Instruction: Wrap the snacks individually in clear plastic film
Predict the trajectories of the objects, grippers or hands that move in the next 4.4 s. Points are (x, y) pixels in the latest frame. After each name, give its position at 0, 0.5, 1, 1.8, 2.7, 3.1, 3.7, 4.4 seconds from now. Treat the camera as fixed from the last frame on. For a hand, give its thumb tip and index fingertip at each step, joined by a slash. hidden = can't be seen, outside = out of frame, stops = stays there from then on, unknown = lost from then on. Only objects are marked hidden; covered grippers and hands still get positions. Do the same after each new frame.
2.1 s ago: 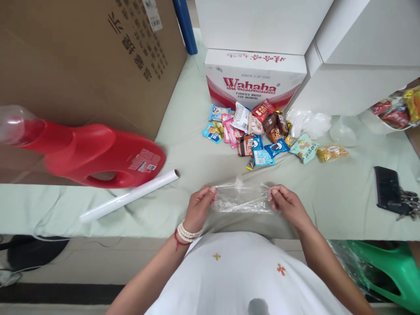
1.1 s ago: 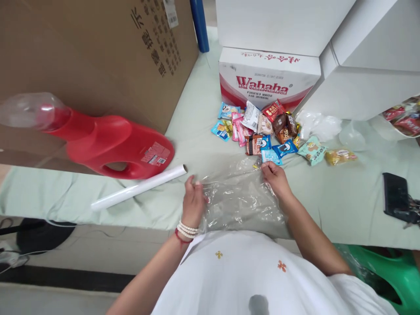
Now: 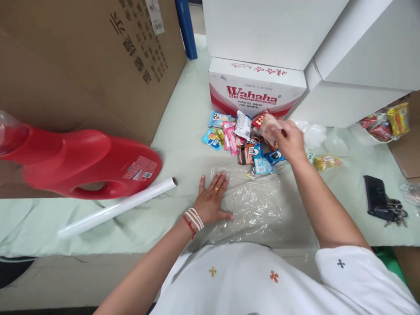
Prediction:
clear plastic film sheet: (248, 206) (248, 206) (248, 206) (248, 206) (252, 221) (247, 215) (241, 204) (241, 199)
beige snack packet: (270, 128) (240, 205) (243, 204) hidden hidden hidden hidden hidden
brown and orange snack packet: (245, 154) (245, 154) (243, 154) (240, 202) (242, 203) stops
left hand: (233, 217)/(228, 179) (230, 215)/(226, 180) (215, 216)/(221, 189) (200, 224)/(223, 214) (223, 208)/(233, 199) (219, 211)/(232, 208) (241, 231)/(251, 209) (227, 192)/(226, 200)
right hand: (270, 128)/(269, 127) (240, 215)/(236, 206) (244, 153)/(248, 147) (244, 213)/(235, 198) (244, 213)/(238, 199) (244, 214)/(243, 203) (245, 212)/(240, 201) (245, 199)/(243, 205)

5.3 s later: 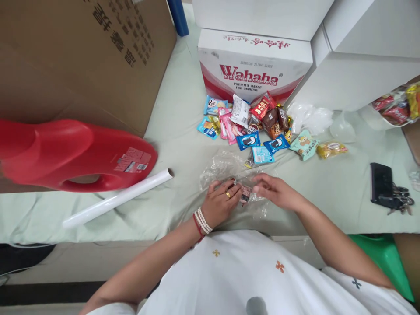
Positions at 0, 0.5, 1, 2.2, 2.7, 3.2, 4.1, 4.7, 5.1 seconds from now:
clear plastic film sheet: (236, 184) (241, 188) (233, 193) (235, 193) (238, 197) (249, 190) (326, 162) stops
beige snack packet: hidden hidden hidden hidden hidden (249, 189) (327, 161) stops
brown and orange snack packet: (243, 193) (242, 204) (239, 202) (233, 193) (237, 198) hidden hidden hidden hidden
clear plastic film sheet: hidden hidden hidden hidden hidden hidden hidden (291, 155) (263, 187)
left hand: (239, 197)/(245, 190) (237, 200)/(244, 200) (236, 198)/(234, 204) (222, 196)/(222, 198) (234, 195)/(224, 179) (250, 206)/(255, 194) (228, 190)/(231, 179) (237, 191)/(237, 184) (249, 181)/(247, 184)
right hand: (251, 193)/(249, 185) (270, 189)/(269, 187) (242, 200)/(233, 195) (237, 210)/(221, 204) (251, 199)/(255, 187) (261, 196)/(248, 191) (346, 152)/(344, 150) (295, 152)/(294, 158) (274, 179)/(277, 185)

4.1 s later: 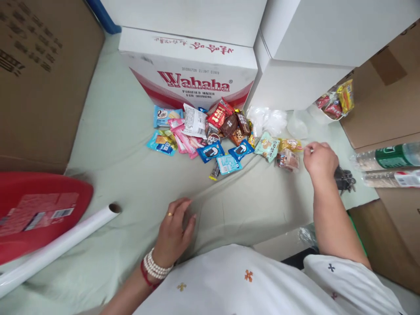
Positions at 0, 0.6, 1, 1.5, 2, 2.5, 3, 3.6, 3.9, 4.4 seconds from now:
clear plastic film sheet: hidden (253, 163) (230, 203) (215, 208) (223, 197) (218, 204) (215, 193) (208, 192) (207, 194) (212, 204)
left hand: (193, 213)/(195, 201) (201, 216)/(200, 207) (212, 201)/(214, 202) (205, 204)/(202, 191) (175, 194)/(181, 193) (193, 195)/(185, 194) (216, 223)/(218, 211) (227, 203)/(230, 202) (221, 202)/(222, 206) (177, 194)/(182, 202)
right hand: (302, 149)/(301, 147) (256, 160)/(257, 165) (240, 192)/(245, 196) (216, 201)/(223, 201) (228, 192)/(232, 193) (231, 197)/(233, 198) (230, 192)/(234, 193) (244, 199)/(238, 197) (235, 206)/(236, 205) (247, 188)/(242, 190)

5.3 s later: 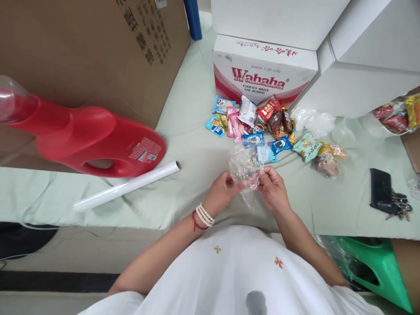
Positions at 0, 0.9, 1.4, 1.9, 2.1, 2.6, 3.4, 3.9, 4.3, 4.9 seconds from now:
clear plastic film sheet: (245, 170) (248, 180) (252, 173) (253, 180) (263, 177) (251, 178) (247, 182) (243, 185) (236, 189) (236, 188)
left hand: (245, 180)/(235, 184) (234, 186)/(235, 180) (239, 190)/(238, 195) (239, 189)/(235, 178) (246, 190)/(251, 184) (237, 171)/(231, 173) (239, 182)/(236, 185) (224, 185)/(220, 186) (235, 183)/(231, 180) (206, 175)/(203, 173)
right hand: (261, 170)/(261, 175) (255, 186)/(256, 190) (261, 184)/(256, 182) (251, 190)/(255, 191) (252, 193)/(254, 194) (259, 196)/(260, 187) (257, 182)/(256, 184) (258, 196)/(261, 182) (244, 183)/(240, 185) (263, 176)/(264, 180)

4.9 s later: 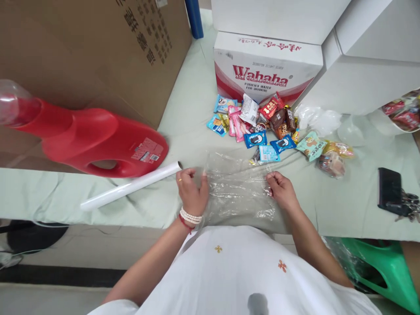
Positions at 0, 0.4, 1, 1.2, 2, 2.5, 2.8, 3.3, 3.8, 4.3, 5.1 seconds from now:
clear plastic film sheet: (238, 187) (247, 192) (247, 192) (247, 192) (247, 192) (247, 192) (247, 192) (247, 192) (244, 191) (239, 180) (243, 178)
dark blue cookie packet: (283, 144) (283, 144) (279, 138) (277, 140) (267, 153) (253, 143) (247, 179) (244, 189) stops
dark blue cookie packet: (255, 139) (255, 139) (255, 139) (250, 140) (252, 150) (251, 147) (242, 181) hidden hidden hidden hidden
left hand: (207, 175)/(204, 173) (229, 194)/(230, 173) (230, 203)/(233, 181) (230, 203)/(233, 181) (230, 200)/(229, 178) (230, 200)/(229, 177) (230, 200)/(228, 176) (205, 210)/(225, 201) (213, 220)/(224, 202) (204, 173)/(201, 183) (213, 195)/(221, 185)
right hand: (265, 175)/(266, 179) (287, 173)/(286, 178) (278, 146)/(276, 131) (257, 143)/(254, 131) (267, 157)/(268, 146) (257, 152)/(259, 145) (250, 186)/(247, 174) (246, 231)/(248, 203) (265, 197)/(266, 200) (262, 183)/(265, 188) (264, 182)/(265, 185)

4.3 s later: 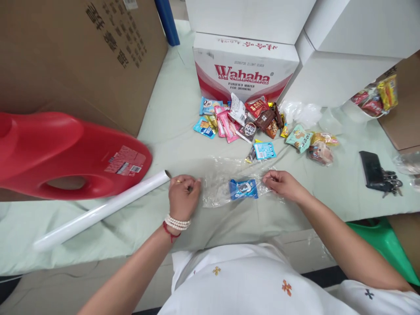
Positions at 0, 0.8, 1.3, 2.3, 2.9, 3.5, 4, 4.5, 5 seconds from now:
clear plastic film sheet: (235, 182) (238, 179) (243, 178) (240, 190) (245, 186) (245, 185) (277, 178) (312, 159) (306, 162)
dark blue cookie packet: (243, 189) (243, 189) (247, 189) (236, 189) (239, 183) (245, 184) (278, 178) (312, 159) (306, 162)
left hand: (197, 178)/(195, 190) (211, 200)/(219, 187) (239, 193)/(246, 185) (192, 183)/(200, 180) (235, 187)/(241, 186) (241, 189)/(240, 183) (249, 215)/(262, 202) (189, 213)/(193, 207) (191, 224)/(196, 219)
right hand: (260, 180)/(264, 184) (262, 178)/(263, 182) (248, 162)/(248, 158) (247, 200)/(229, 198) (246, 207)/(233, 206) (254, 195)/(246, 193) (286, 184)/(281, 178) (323, 150)/(323, 153) (296, 119)/(293, 120)

